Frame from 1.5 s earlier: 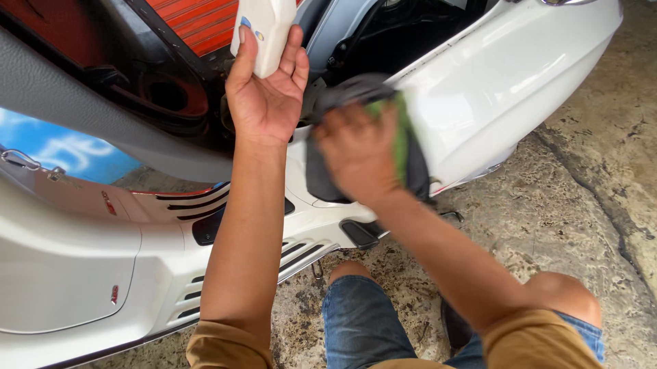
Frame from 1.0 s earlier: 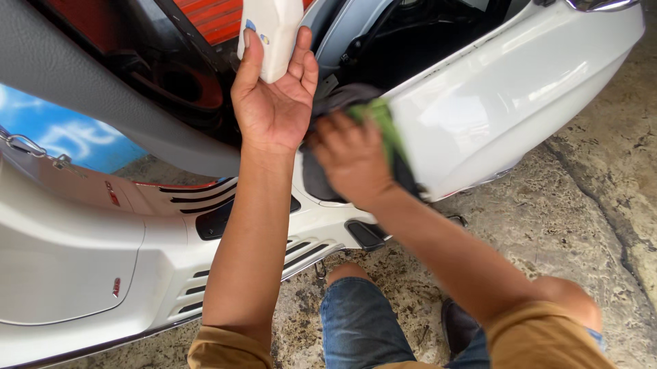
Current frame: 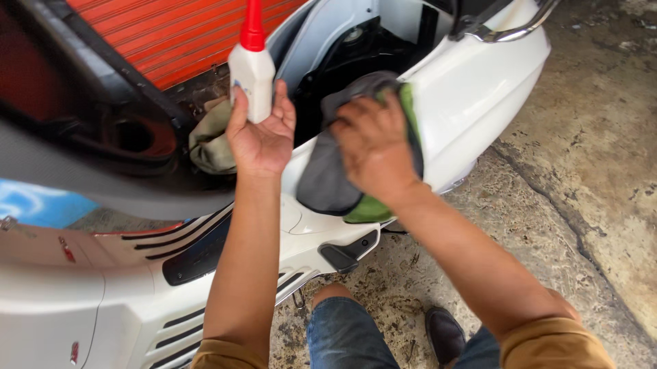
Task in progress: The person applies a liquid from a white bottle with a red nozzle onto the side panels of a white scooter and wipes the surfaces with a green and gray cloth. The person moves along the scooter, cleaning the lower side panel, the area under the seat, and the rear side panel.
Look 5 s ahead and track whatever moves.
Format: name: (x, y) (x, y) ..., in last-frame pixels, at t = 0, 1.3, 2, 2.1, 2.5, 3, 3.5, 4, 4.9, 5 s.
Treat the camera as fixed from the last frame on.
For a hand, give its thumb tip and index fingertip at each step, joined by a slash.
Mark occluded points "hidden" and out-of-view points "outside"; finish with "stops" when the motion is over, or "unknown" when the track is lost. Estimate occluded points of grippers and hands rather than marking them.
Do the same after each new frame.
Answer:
white bottle with red nozzle: (251, 67) (240, 79) (229, 83) (230, 85) (231, 91) (239, 85) (237, 84) (242, 85) (236, 86) (236, 84)
green and gray cloth: (357, 149) (361, 144) (447, 139) (416, 169) (430, 158) (418, 154) (399, 214) (389, 233) (464, 186) (423, 219)
left hand: (235, 88)/(252, 73) (225, 100)/(241, 84) (216, 108)/(234, 89) (217, 108)/(233, 90) (218, 113)/(231, 93) (223, 104)/(240, 87) (223, 105)/(238, 86) (225, 103)/(241, 86) (219, 107)/(238, 88) (220, 105)/(237, 88)
right hand: (348, 136)/(340, 123) (370, 133)/(365, 125) (435, 115)/(488, 85) (413, 147)/(430, 115) (417, 154)/(461, 127) (411, 149)/(441, 117) (393, 198)/(422, 173) (401, 209)/(430, 191) (485, 153)/(508, 137) (435, 196)/(459, 176)

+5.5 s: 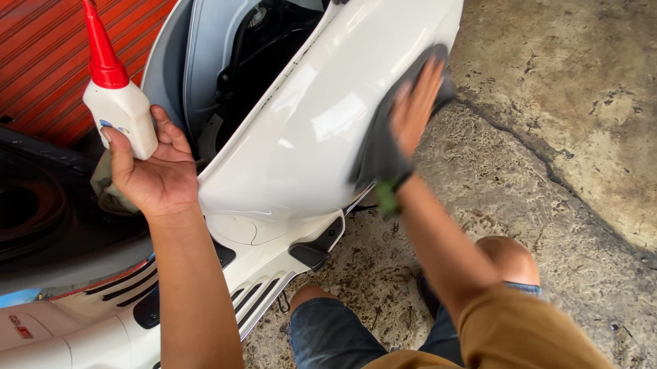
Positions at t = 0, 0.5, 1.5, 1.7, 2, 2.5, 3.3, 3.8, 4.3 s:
white bottle with red nozzle: (116, 100) (115, 101) (112, 101) (120, 99) (122, 98) (118, 102) (201, 23) (206, 30) (197, 36)
green and gray cloth: (395, 128) (400, 81) (372, 104) (372, 105) (406, 107) (404, 101) (401, 92) (395, 87) (380, 92)
left hand: (104, 131)/(126, 105) (105, 132)/(124, 106) (104, 132)/(123, 104) (106, 128)/(128, 102) (104, 129)/(129, 102) (106, 134)/(130, 104) (169, 47)/(194, 28) stops
right hand: (404, 83)/(432, 57) (390, 16)/outside (353, 54)/(360, 16) (364, 55)/(363, 34) (401, 27)/(407, 14) unknown

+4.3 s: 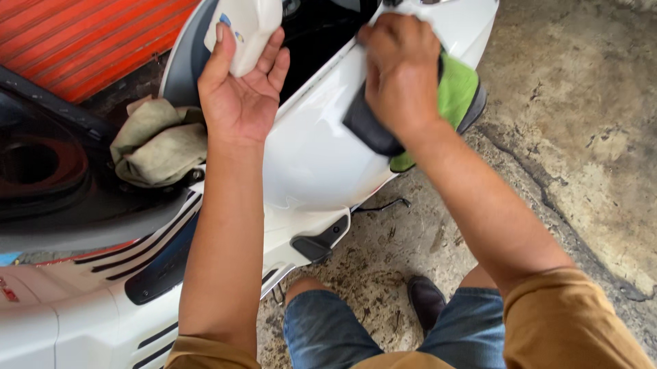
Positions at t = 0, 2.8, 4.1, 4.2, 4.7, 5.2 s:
white bottle with red nozzle: (246, 23) hidden hidden (170, 112) (164, 109) (167, 121)
green and gray cloth: (416, 103) (348, 209) (326, 216) (331, 227) (361, 218) (342, 223)
right hand: (376, 54)/(361, 30) (302, 232)/(294, 223) (313, 238)/(293, 228) (328, 237)/(304, 223) (349, 222)/(330, 213) (330, 232)/(309, 221)

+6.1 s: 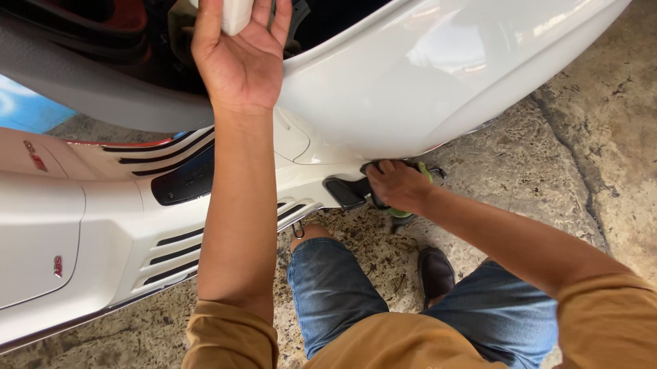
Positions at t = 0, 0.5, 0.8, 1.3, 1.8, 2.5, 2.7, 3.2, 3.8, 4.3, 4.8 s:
white bottle with red nozzle: (236, 13) (240, 18) (240, 26) (236, 3) (274, 107) (246, 190) (230, 173) (259, 252) (235, 258) (218, 297) (230, 286)
green and gray cloth: (400, 190) (388, 195) (357, 202) (355, 198) (346, 156) (297, 235) (272, 253) (251, 281) (254, 271) (208, 294) (213, 288)
left hand: outside outside (219, 7)/outside (211, 1)/outside (252, 125)/(264, 86) (274, 236)/(260, 214) (240, 256)/(235, 251) (227, 295)/(214, 292) (215, 302)/(220, 272) (194, 340)/(194, 294) (212, 312)/(226, 285)
right hand: (381, 187)/(369, 173) (369, 182)/(365, 173) (363, 216)/(359, 203) (354, 213)/(338, 199) (336, 127)/(330, 93) (257, 204)/(227, 198) (233, 201)/(218, 189) (282, 253)/(262, 236) (247, 221)/(241, 212) (235, 307)/(173, 279) (237, 296)/(219, 255)

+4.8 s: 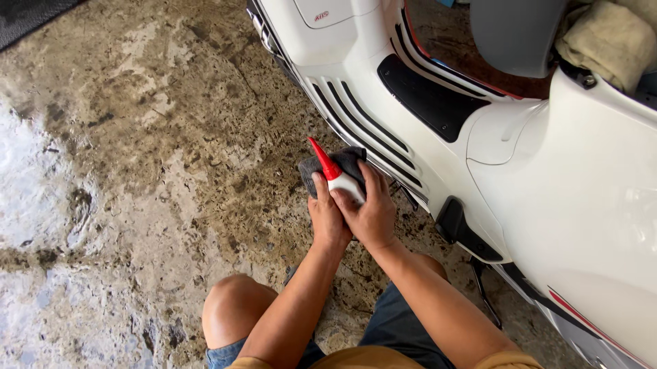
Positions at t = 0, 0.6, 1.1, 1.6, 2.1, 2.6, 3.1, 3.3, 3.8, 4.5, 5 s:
white bottle with red nozzle: (340, 182) (352, 165) (326, 194) (344, 197) (389, 205) (414, 198) (435, 199) (431, 198) (428, 200) (443, 200) (442, 192)
green and gray cloth: (334, 169) (325, 183) (330, 184) (324, 176) (350, 208) (357, 201) (317, 144) (337, 148) (336, 144) (362, 172) (390, 193)
left hand: (315, 176)/(336, 178) (325, 197)/(335, 188) (300, 188)/(325, 181) (300, 179)/(318, 179) (323, 194)/(344, 187) (340, 192)/(357, 189) (297, 126)/(310, 127) (328, 123)/(348, 129) (325, 125)/(346, 132) (340, 147)/(357, 158) (398, 174)/(392, 167)
right hand: (334, 192)/(362, 163) (371, 156)/(350, 163) (333, 190)/(352, 178) (361, 220)/(366, 206) (385, 216)/(402, 194) (428, 198)/(427, 193) (453, 202)/(443, 191) (449, 200)/(438, 190) (444, 200)/(435, 191) (461, 206)/(452, 195) (462, 197)/(451, 185)

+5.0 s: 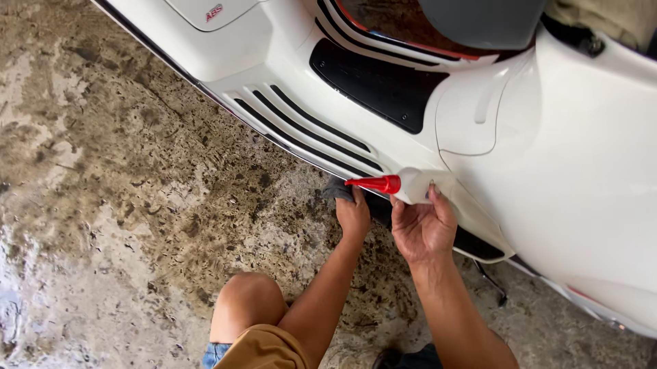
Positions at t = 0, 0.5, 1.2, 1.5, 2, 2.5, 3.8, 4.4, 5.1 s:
white bottle with red nozzle: (411, 186) (455, 178) (478, 212) (475, 227) (500, 252) (486, 232) (588, 258) (648, 319) outside
green and gray cloth: (354, 195) (341, 225) (349, 191) (367, 199) (387, 214) (403, 218) (408, 237) (458, 272) (487, 269)
left hand: (357, 172)/(349, 164) (313, 202)/(327, 199) (337, 185)/(357, 177) (355, 193)/(375, 187) (383, 204)/(403, 191) (390, 202)/(399, 190) (394, 225)/(414, 222) (423, 233)/(446, 224) (484, 279)/(501, 270)
right hand: (434, 187)/(419, 174) (479, 189)/(462, 169) (504, 219)/(487, 193) (506, 237)/(486, 211) (534, 259)/(517, 236) (520, 249)/(508, 231) (620, 284)/(603, 248) outside outside

